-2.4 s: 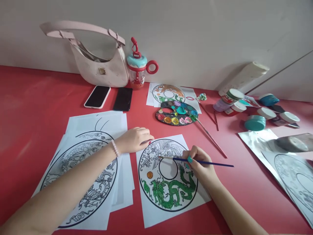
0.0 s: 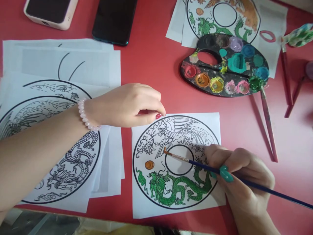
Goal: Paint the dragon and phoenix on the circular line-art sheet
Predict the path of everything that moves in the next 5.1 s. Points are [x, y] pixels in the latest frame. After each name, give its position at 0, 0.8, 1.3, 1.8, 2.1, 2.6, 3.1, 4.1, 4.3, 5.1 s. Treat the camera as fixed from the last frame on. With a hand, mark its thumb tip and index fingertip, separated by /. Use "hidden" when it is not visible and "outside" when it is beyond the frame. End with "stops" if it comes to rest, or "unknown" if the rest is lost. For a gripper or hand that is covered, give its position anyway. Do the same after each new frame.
thin blue paintbrush: [239, 180] [236, 177] [236, 175] [234, 173] [234, 173] [234, 174] [234, 173] [232, 174] [232, 177] [229, 180]
right hand: [222, 167]/[232, 177] [225, 168]/[232, 176] [225, 165]/[231, 170] [223, 165]/[230, 171] [222, 165]/[231, 171] [221, 165]/[233, 173] [222, 166]/[231, 171] [217, 166]/[228, 171] [217, 168]/[228, 174] [216, 173]/[224, 180]

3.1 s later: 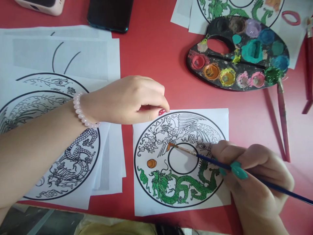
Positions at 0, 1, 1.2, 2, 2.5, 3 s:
thin blue paintbrush: [246, 175] [244, 176] [243, 179] [239, 182] stops
right hand: [231, 167]/[242, 173] [226, 167]/[239, 173] [226, 169]/[239, 176] [225, 174]/[234, 182] stops

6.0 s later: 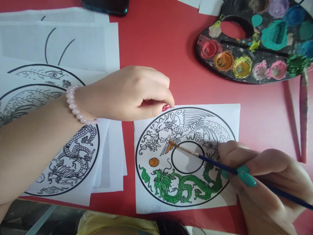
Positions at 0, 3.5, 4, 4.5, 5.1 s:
thin blue paintbrush: hidden [247, 193] [245, 193] [247, 187] [248, 184]

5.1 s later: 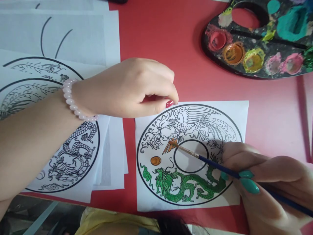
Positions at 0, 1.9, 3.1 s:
thin blue paintbrush: [257, 187] hidden [280, 194]
left hand: [170, 97]/[167, 110] [170, 104]/[172, 111] [170, 104]/[173, 111]

